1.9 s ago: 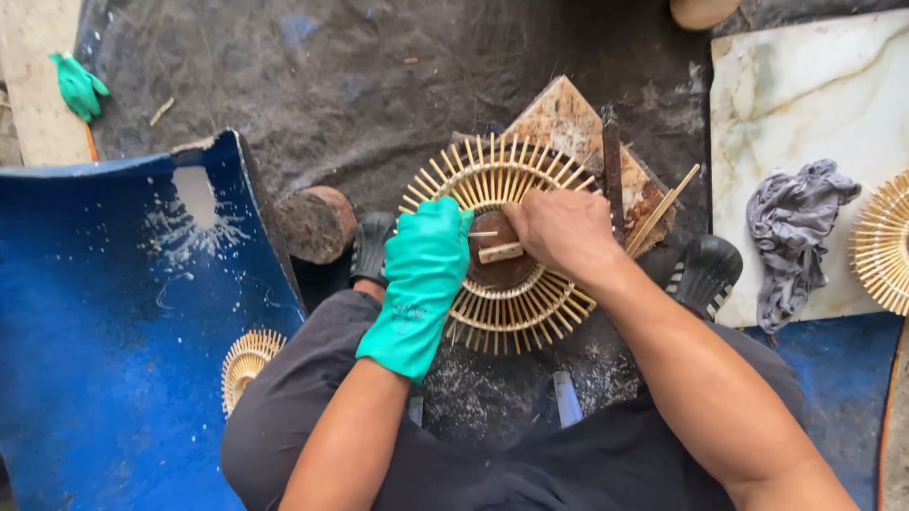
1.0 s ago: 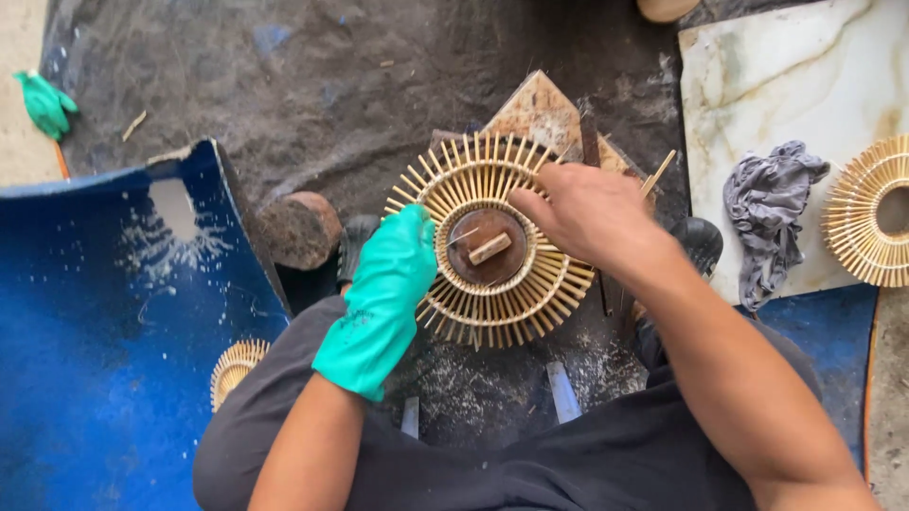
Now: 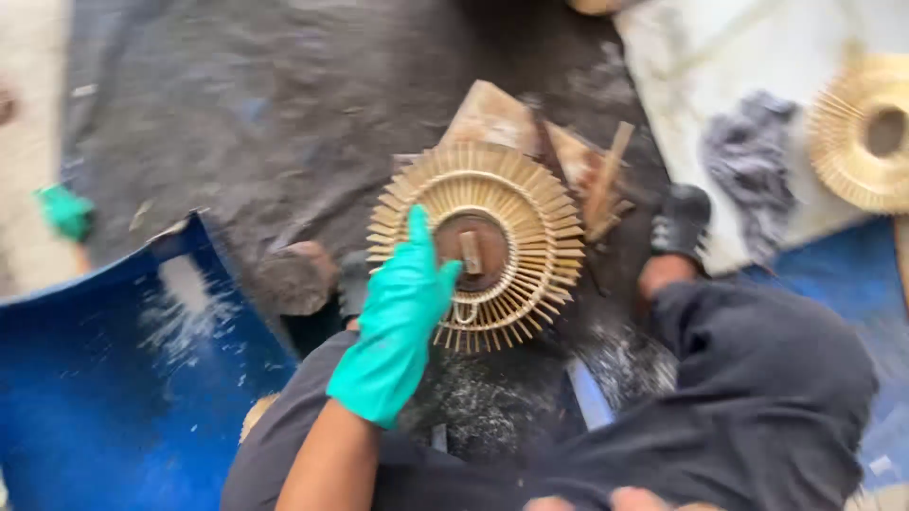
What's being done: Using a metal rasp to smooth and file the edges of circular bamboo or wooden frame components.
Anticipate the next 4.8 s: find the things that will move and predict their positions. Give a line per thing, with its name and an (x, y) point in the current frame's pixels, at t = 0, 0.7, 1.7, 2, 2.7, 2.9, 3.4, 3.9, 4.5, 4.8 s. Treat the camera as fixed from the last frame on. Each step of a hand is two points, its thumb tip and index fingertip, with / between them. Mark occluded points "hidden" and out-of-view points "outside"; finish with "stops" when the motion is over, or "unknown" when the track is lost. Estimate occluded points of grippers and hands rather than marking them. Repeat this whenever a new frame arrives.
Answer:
round spoked bamboo frame with hook: (473, 247) (450, 263) (461, 252) (468, 253) (459, 236) (461, 241) (463, 234) (453, 241) (459, 243) (465, 238)
left hand: (468, 267)/(428, 210) (413, 269)/(407, 230) (475, 220)/(437, 170) (473, 224)/(437, 176) (438, 219)/(400, 167) (456, 230)/(411, 166) (429, 227)/(392, 186) (436, 230)/(395, 182) (465, 220)/(431, 163) (441, 223)/(412, 179)

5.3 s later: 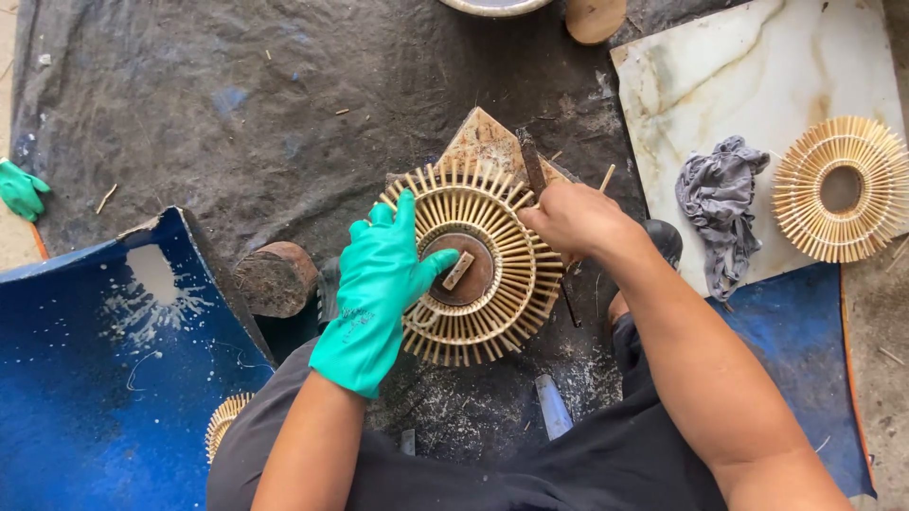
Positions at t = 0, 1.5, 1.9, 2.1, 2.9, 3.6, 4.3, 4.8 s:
round spoked bamboo frame with hook: (457, 264) (465, 264) (469, 259) (467, 263) (466, 252) (461, 247) (475, 245) (478, 247)
long dark metal rasp: (545, 227) (545, 227) (545, 227) (545, 227) (545, 227) (545, 227) (545, 227) (563, 199)
left hand: (459, 259)/(412, 191) (467, 254)/(426, 190) (437, 241)/(408, 201) (464, 253)/(420, 189) (470, 262)/(411, 188) (390, 236)/(375, 206) (459, 282)/(415, 216) (484, 286)/(463, 225)
right hand: (523, 215)/(548, 233) (478, 191)/(516, 207) (527, 154)/(550, 179) (505, 197)/(540, 208) (522, 210)/(543, 231) (583, 183)/(594, 199) (572, 220)/(585, 239) (565, 261)/(606, 219)

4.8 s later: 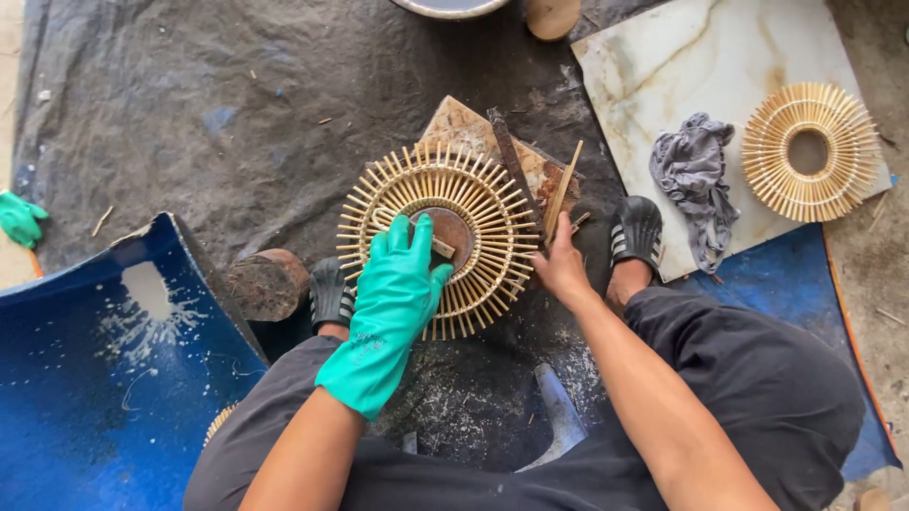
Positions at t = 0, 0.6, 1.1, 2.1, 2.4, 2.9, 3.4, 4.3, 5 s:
round spoked bamboo frame with hook: (439, 238) (455, 296) (455, 296) (447, 238) (450, 245) (441, 236) (438, 233) (439, 227) (441, 237)
long dark metal rasp: (524, 196) outside hidden (641, 245) (665, 276) (628, 247) (746, 369) (687, 448) (698, 270)
thin flat bamboo stick: (562, 193) (575, 289) (516, 342) (576, 233) (569, 242) (584, 234) (559, 263) (512, 339) (611, 238)
left hand: (449, 275)/(421, 219) (472, 245)/(453, 211) (423, 297)/(425, 262) (491, 254)/(472, 214) (495, 245)/(483, 238) (463, 266)/(431, 209) (463, 260)/(430, 209) (460, 262)/(439, 209) (462, 264)/(428, 204)
right hand: (536, 256)/(569, 212) (605, 321)/(601, 338) (741, 362)/(736, 355) (553, 231)/(573, 234) (556, 248)/(562, 244) (576, 238)/(591, 234) (603, 288)/(586, 287) (562, 351)/(556, 306) (611, 234)/(649, 200)

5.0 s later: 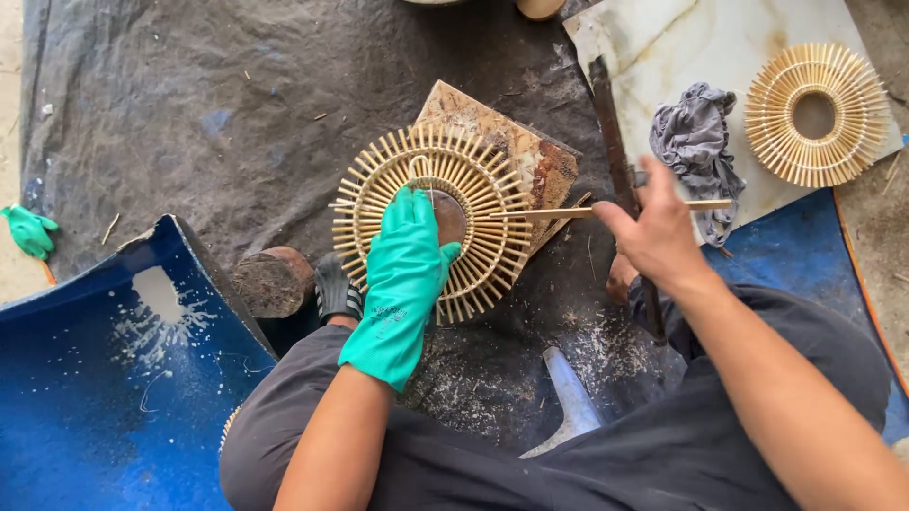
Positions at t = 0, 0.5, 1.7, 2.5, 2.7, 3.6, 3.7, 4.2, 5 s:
long dark metal rasp: (626, 199) (606, 285) (618, 191) (563, 361) (627, 279) (614, 187) (683, 167) (706, 267) (655, 153)
thin flat bamboo stick: (604, 210) (549, 250) (593, 206) (498, 328) (548, 264) (597, 191) (623, 158) (549, 245) (600, 197)
right hand: (601, 205)/(637, 168) (584, 260)/(609, 210) (591, 200)/(615, 192) (539, 328)/(541, 348) (593, 260)/(598, 262) (589, 190)/(599, 192) (623, 181)/(626, 178) (557, 247)/(566, 231) (594, 198)/(610, 198)

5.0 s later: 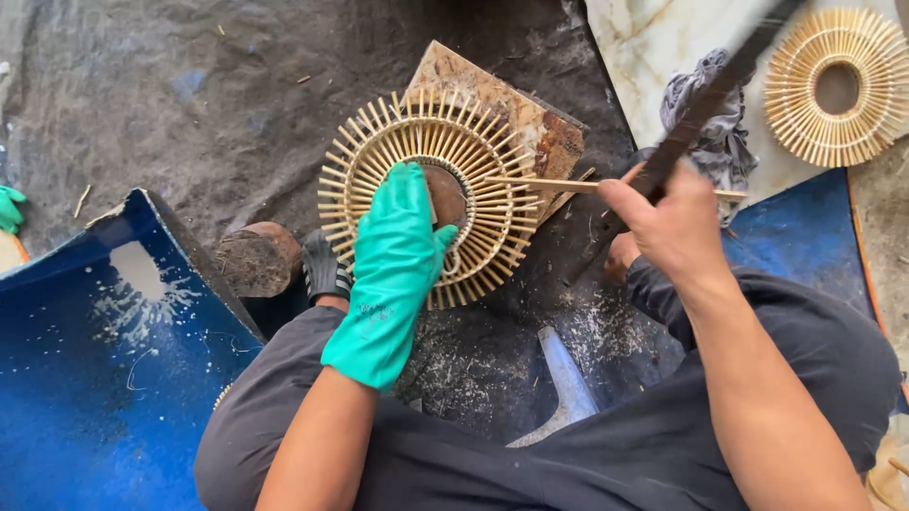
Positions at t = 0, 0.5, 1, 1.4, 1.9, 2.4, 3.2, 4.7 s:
long dark metal rasp: (675, 142) (609, 166) (612, 254) (583, 361) (577, 358) (571, 357) (618, 183) (560, 358)
thin flat bamboo stick: (611, 187) (580, 201) (573, 253) (535, 343) (524, 342) (520, 345) (587, 204) (503, 318)
left hand: (451, 232)/(416, 168) (453, 229)/(416, 165) (448, 228)/(414, 166) (452, 225)/(413, 164) (452, 230)/(426, 168) (451, 234)/(430, 173) (457, 233)/(421, 178) (457, 231)/(432, 178)
right hand: (604, 189)/(622, 188) (571, 199)/(586, 189) (588, 238)/(615, 195) (563, 323)/(547, 286) (563, 322)/(549, 284) (556, 311)/(546, 273) (581, 197)/(640, 140) (556, 313)/(545, 283)

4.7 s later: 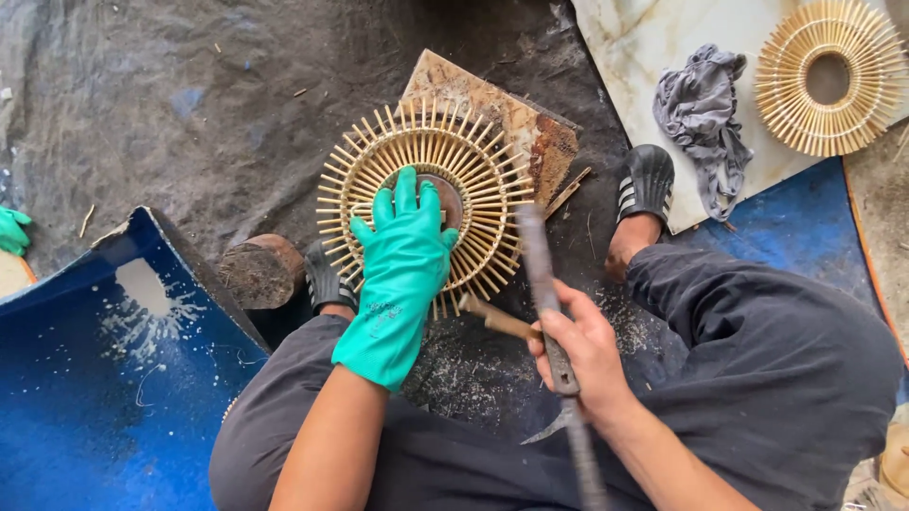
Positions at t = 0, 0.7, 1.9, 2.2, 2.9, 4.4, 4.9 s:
long dark metal rasp: (560, 358) (567, 361) (612, 138) (591, 156) (673, 168) (608, 156) (654, 191)
thin flat bamboo stick: (501, 321) (504, 334) (590, 171) (577, 186) (515, 200) (586, 189) (517, 219)
left hand: (453, 236)/(426, 185) (450, 237)/(433, 187) (450, 238)/(405, 178) (450, 238)/(403, 181) (440, 230)/(421, 178) (450, 239)/(419, 182) (434, 234)/(418, 181)
right hand: (554, 314)/(542, 284) (557, 306)/(550, 275) (577, 165)/(614, 137) (561, 181)/(596, 158) (554, 190)/(573, 172) (573, 183)/(594, 177) (550, 208)/(565, 199)

